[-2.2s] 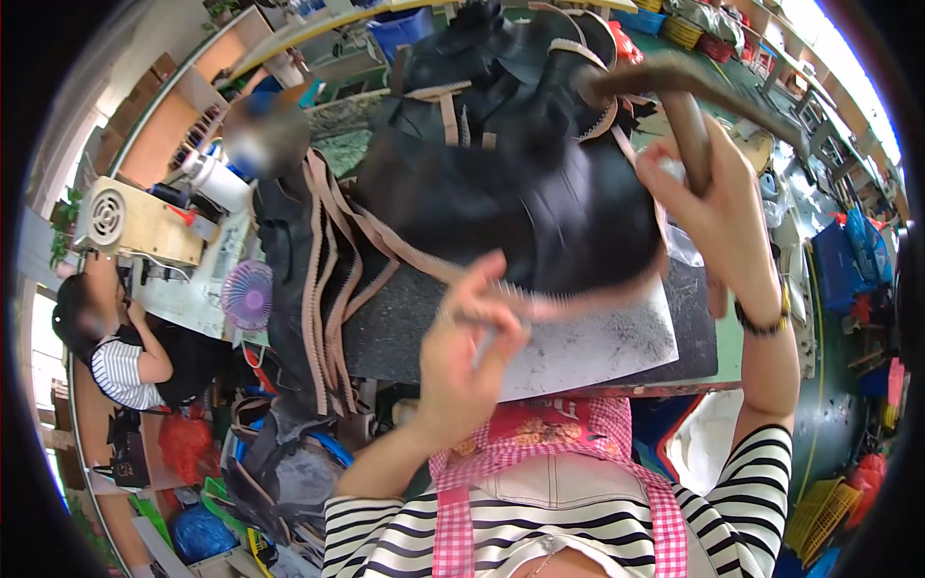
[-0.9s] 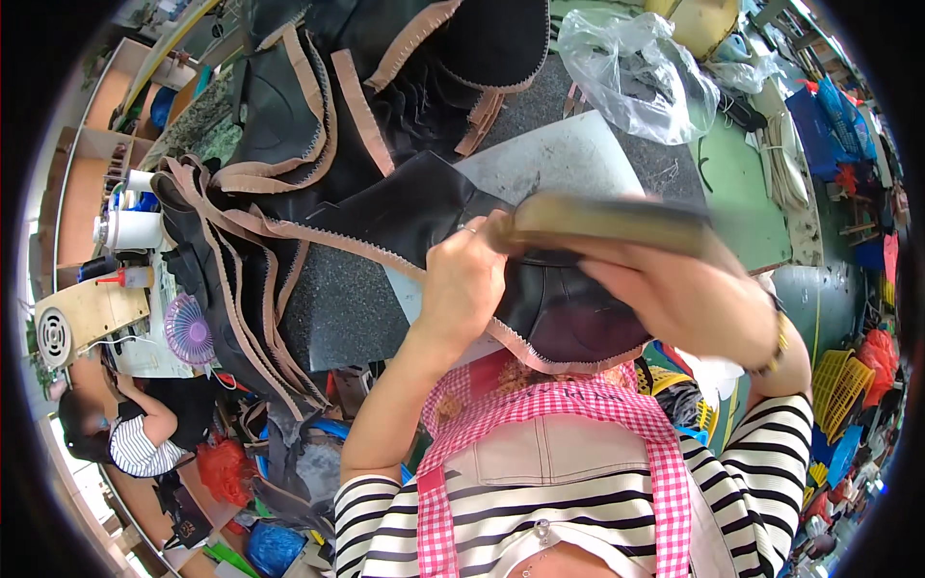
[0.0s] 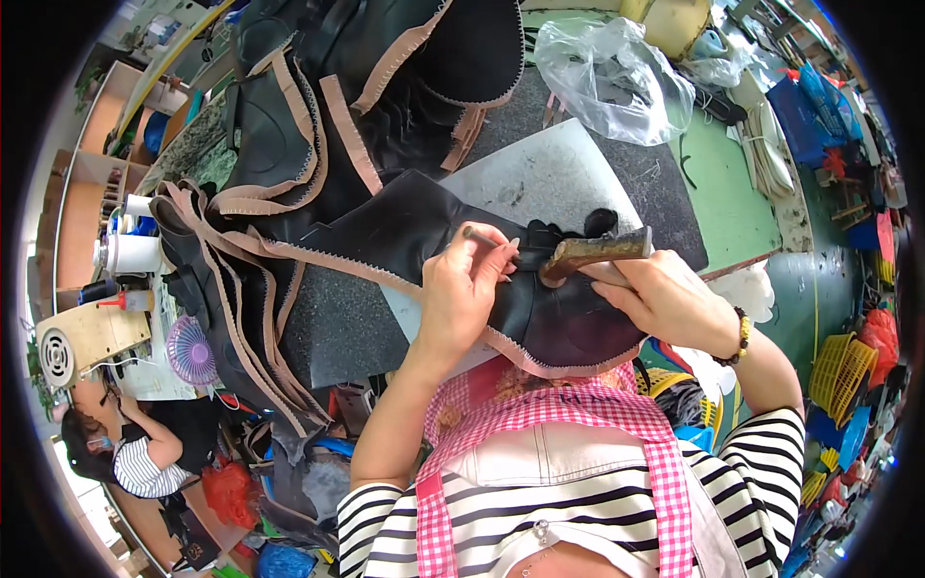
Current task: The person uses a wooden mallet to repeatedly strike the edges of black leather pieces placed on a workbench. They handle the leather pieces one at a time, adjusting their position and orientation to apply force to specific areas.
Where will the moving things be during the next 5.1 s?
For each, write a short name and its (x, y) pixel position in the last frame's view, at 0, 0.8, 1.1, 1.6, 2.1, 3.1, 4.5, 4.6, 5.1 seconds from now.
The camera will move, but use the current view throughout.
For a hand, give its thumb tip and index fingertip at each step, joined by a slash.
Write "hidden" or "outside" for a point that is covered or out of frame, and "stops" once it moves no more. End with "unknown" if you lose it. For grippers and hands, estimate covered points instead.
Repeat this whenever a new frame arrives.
wooden-handled hammer: (597, 257) (614, 227) (631, 208) (681, 124) (308, 75) (694, 279) (678, 145) (591, 197) (673, 134)
thin metal punch: (487, 240) (492, 244) (489, 245) (538, 231) (111, 344) (477, 307) (488, 216) stops
black leather shoe upper: (484, 275) (488, 274) (486, 278) (495, 276) (181, 300) (208, 297) stops
black leather shoe upper: (269, 130) (269, 130) (269, 130) (269, 130) (269, 130) (508, 207) (523, 254) stops
left hand: (505, 240)/(499, 243) (514, 247)/(509, 245) (510, 250)/(505, 250) (539, 257)/(533, 241) (130, 321)/(132, 327) (479, 301)/(473, 294) (509, 219)/(500, 221) stops
right hand: (603, 285)/(619, 275) (615, 272)/(601, 246) (634, 261)/(624, 226) (659, 183)/(673, 179) (345, 142)/(349, 91) (682, 290)/(691, 276) (640, 225)/(619, 186) (613, 223)/(606, 195) (627, 209)/(618, 183)

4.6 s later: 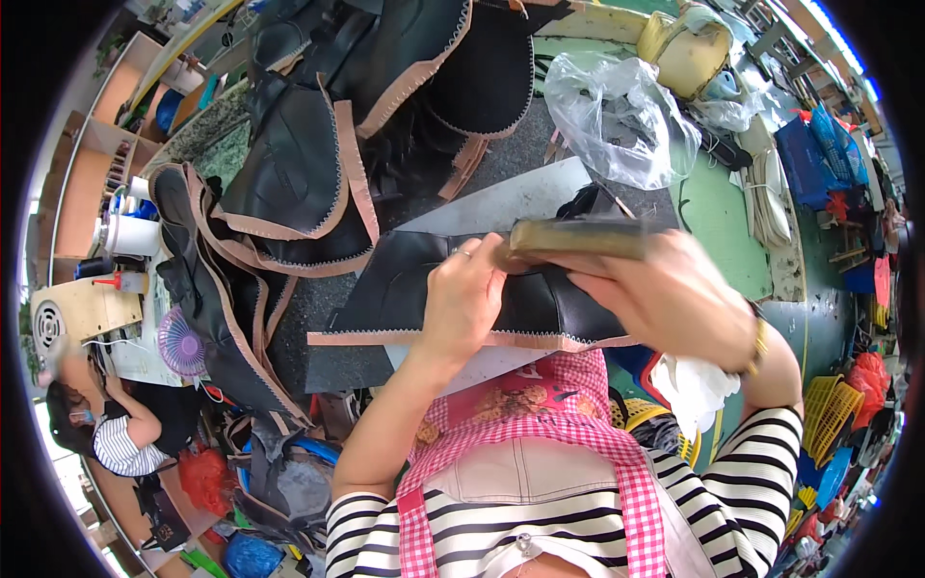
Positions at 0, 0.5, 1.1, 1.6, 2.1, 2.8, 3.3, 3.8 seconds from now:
wooden-handled hammer: (578, 246) (667, 190) (599, 244) (640, 210) (615, 222) (734, 94) (290, 170) hidden
thin metal punch: (479, 247) (479, 248) (489, 235) (502, 236) (490, 234) (569, 267) (163, 272) (189, 212)
black leather shoe upper: (506, 289) (508, 289) (511, 289) (517, 288) (519, 287) (483, 283) (203, 285) (210, 312)
black leather shoe upper: (289, 159) (289, 159) (289, 159) (289, 159) (289, 159) (289, 159) (289, 159) (303, 25)
left hand: (502, 249)/(493, 249) (500, 252)/(493, 251) (516, 243)/(511, 244) (524, 245)/(516, 244) (515, 243)/(509, 246) (562, 305)/(553, 289) (169, 266)/(168, 272) (228, 211)/(221, 208)
right hand: (596, 274)/(593, 245) (610, 262)/(606, 234) (606, 284)/(626, 270) (637, 264)/(635, 229) (622, 266)/(640, 251) (690, 157)/(699, 147) (319, 238)/(327, 183) (417, 82)/(430, 0)

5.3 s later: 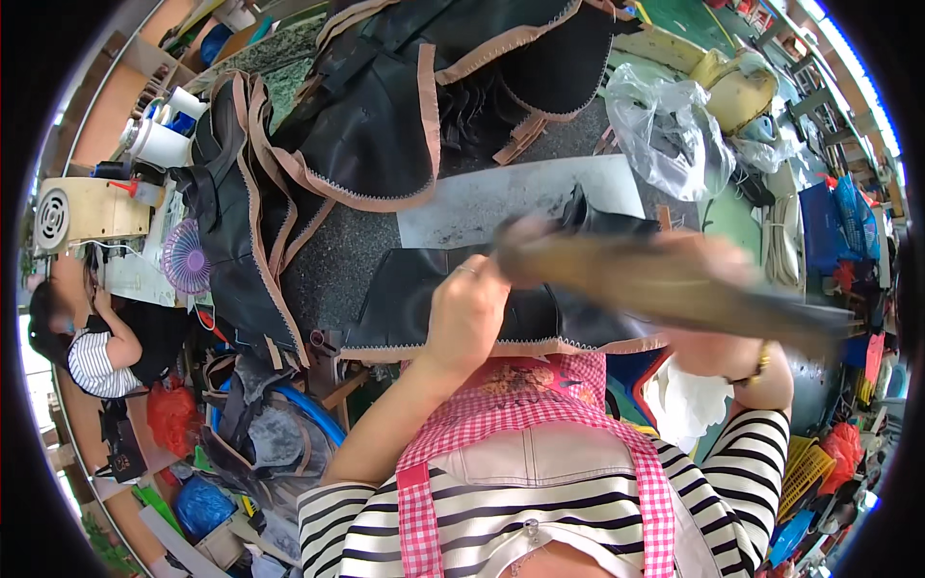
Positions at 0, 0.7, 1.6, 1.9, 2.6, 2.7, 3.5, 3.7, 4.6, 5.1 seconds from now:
wooden-handled hammer: (665, 282) (595, 232) (633, 235) (625, 238) (671, 211) (698, 191) (450, 63) (427, 89) (732, 258) (597, 265)
thin metal punch: hidden (503, 259) (500, 251) (494, 246) (498, 229) (526, 243) (213, 369) (135, 201) (476, 263) (488, 218)
black leather shoe upper: (520, 296) (524, 298) (527, 305) (527, 303) (529, 298) (533, 291) (324, 285) (202, 220) (228, 222) (228, 222)
black leather shoe upper: (361, 137) (361, 137) (361, 137) (361, 137) (361, 137) (361, 137) (361, 137) (363, 132) (546, 254) (536, 262)
left hand: (504, 266)/(498, 266) (504, 263)/(496, 262) (521, 254)/(516, 254) (514, 250)/(513, 251) (523, 252)/(513, 239) (530, 255)/(523, 241) (267, 355)/(249, 351) (159, 194)/(160, 202) (478, 273)/(473, 266) (511, 222)/(506, 225)
right hand: (628, 284)/(614, 254) (606, 279)/(594, 253) (636, 272)/(622, 248) (625, 278)/(621, 258) (660, 252)/(665, 239) (676, 232)/(681, 228) (437, 127)/(484, 83) (428, 133)/(459, 99) (709, 279)/(715, 256) (609, 298)/(621, 279)

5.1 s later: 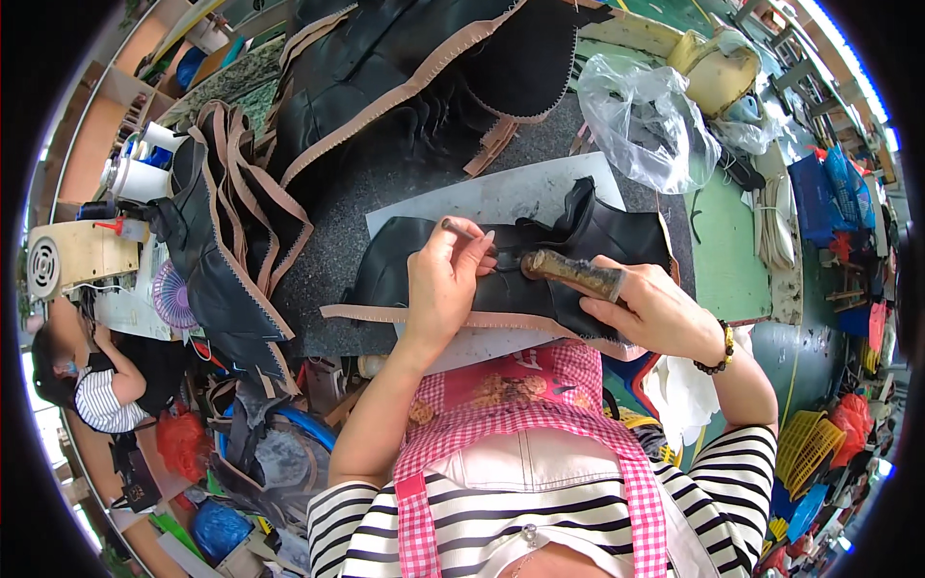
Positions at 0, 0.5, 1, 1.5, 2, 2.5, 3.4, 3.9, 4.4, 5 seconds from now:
wooden-handled hammer: (578, 275) (650, 195) (585, 245) (587, 242) (593, 247) (709, 205) (607, 241) (676, 59) outside (721, 281)
thin metal punch: (462, 234) (475, 239) (466, 231) (478, 230) (489, 230) (511, 237) (508, 284) (504, 327) (257, 161) (375, 350)
black leather shoe upper: (513, 277) (516, 280) (507, 279) (512, 279) (511, 283) (526, 284) (514, 282) (515, 317) (191, 243) (191, 243)
black leather shoe upper: (379, 65) (379, 65) (379, 65) (379, 65) (379, 65) (379, 65) (379, 65) (379, 65) (371, 43) (501, 298)
left hand: (487, 236)/(482, 239) (497, 245)/(489, 243) (490, 235)/(487, 240) (500, 242)/(493, 239) (514, 236)/(509, 238) (528, 245)/(518, 241) (529, 248)/(520, 241) (493, 326)/(470, 317) (267, 176)/(263, 173) (407, 350)/(403, 352)
right hand: (593, 307)/(605, 287) (627, 271)/(614, 232) (594, 287)/(618, 277) (609, 272)/(606, 242) (600, 288)/(619, 274) (653, 274)/(640, 229) (624, 276)/(635, 257) (635, 120)/(668, 122) outside (700, 331)/(701, 300)

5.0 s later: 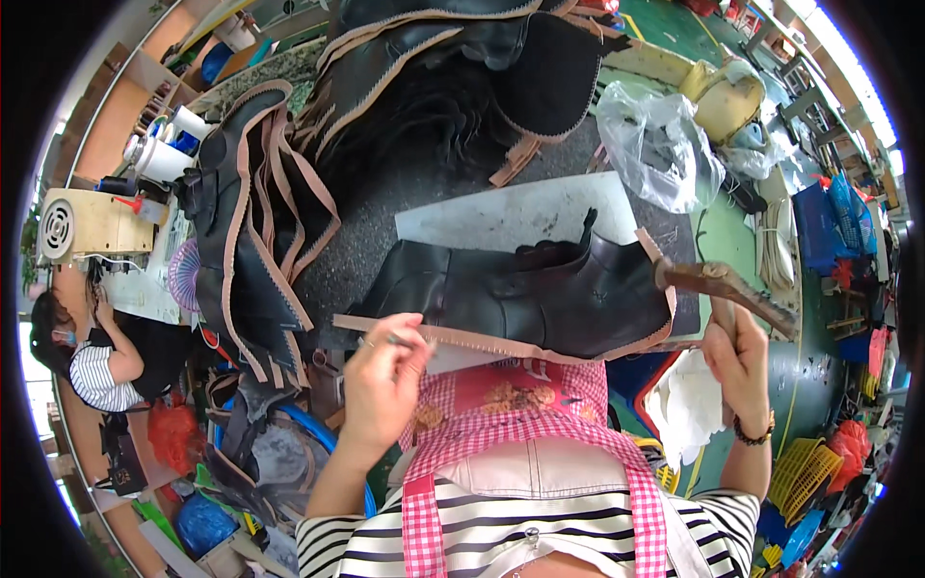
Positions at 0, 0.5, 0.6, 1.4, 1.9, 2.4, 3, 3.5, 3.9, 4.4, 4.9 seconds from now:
wooden-handled hammer: (723, 289) (572, 295) (568, 297) (591, 237) (592, 267) (603, 257) (619, 235) (601, 262) (672, 86) outside outside
thin metal punch: (396, 341) (460, 261) (459, 262) (465, 261) (486, 256) (495, 259) (483, 260) (517, 268) (549, 277) (190, 192) (339, 191)
black leather shoe upper: (520, 296) (509, 304) (509, 303) (517, 301) (517, 302) (518, 305) (526, 302) (522, 303) (517, 306) (247, 191) (228, 199)
left hand: (427, 343)/(422, 344) (486, 269)/(478, 265) (486, 269)/(478, 265) (493, 269)/(485, 268) (509, 264)/(502, 265) (517, 269)/(509, 270) (508, 267)/(503, 267) (523, 281)/(515, 279) (529, 314)/(529, 298) (207, 185)/(203, 190) (372, 194)/(366, 194)
right hand: (703, 335)/(704, 306) (581, 322)/(609, 313) (582, 324)/(610, 315) (604, 282)/(610, 261) (599, 305)/(613, 291) (616, 297)/(623, 282) (623, 282)/(643, 278) (625, 301)/(631, 283) (631, 159)/(656, 144) (504, 30)/(536, 7) outside

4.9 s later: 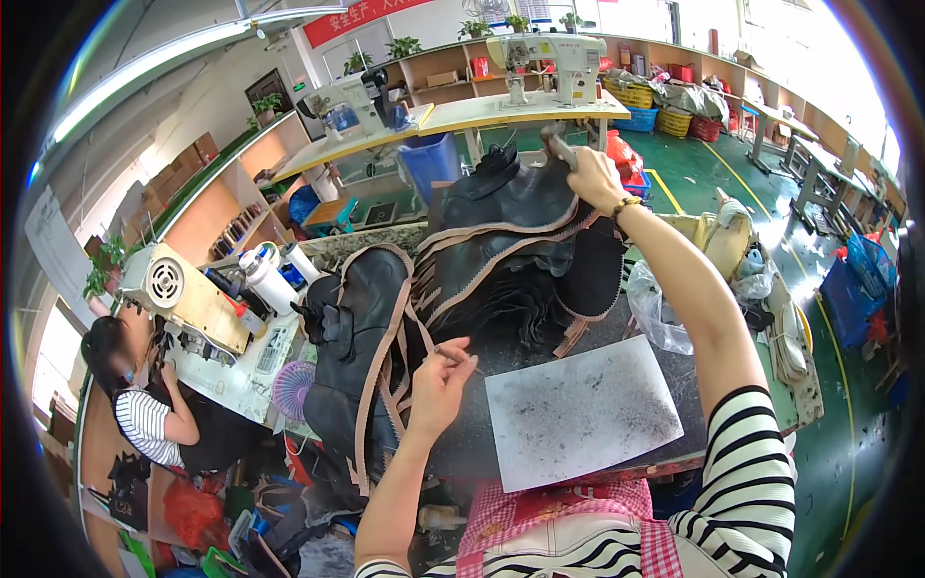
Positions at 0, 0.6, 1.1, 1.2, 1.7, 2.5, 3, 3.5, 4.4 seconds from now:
wooden-handled hammer: (561, 147) (697, 404) (620, 397) (619, 399) (618, 396) (620, 375) (629, 382) (623, 387) (631, 363)
thin metal punch: (448, 355) (464, 456) (543, 373) (541, 380) (544, 384) (548, 380) (553, 378) (562, 382) (569, 385)
black leather shoe upper: (506, 195) (567, 414) (566, 416) (565, 418) (564, 421) (569, 422) stops
left hand: (471, 360)/(467, 360) (463, 452)/(467, 454) (561, 379)/(557, 382) (558, 383)/(554, 385) (560, 386)/(555, 388) (561, 384)/(557, 387) (571, 380)/(566, 385) (576, 387)/(571, 388) (577, 389)/(571, 393)
right hand: (568, 170)/(579, 166) (696, 434)/(696, 415) (628, 421)/(636, 408) (625, 422)/(637, 412) (628, 417)/(639, 407) (631, 399)/(647, 391) (638, 407)/(654, 398) (636, 410)/(649, 401) (645, 391)/(658, 381)

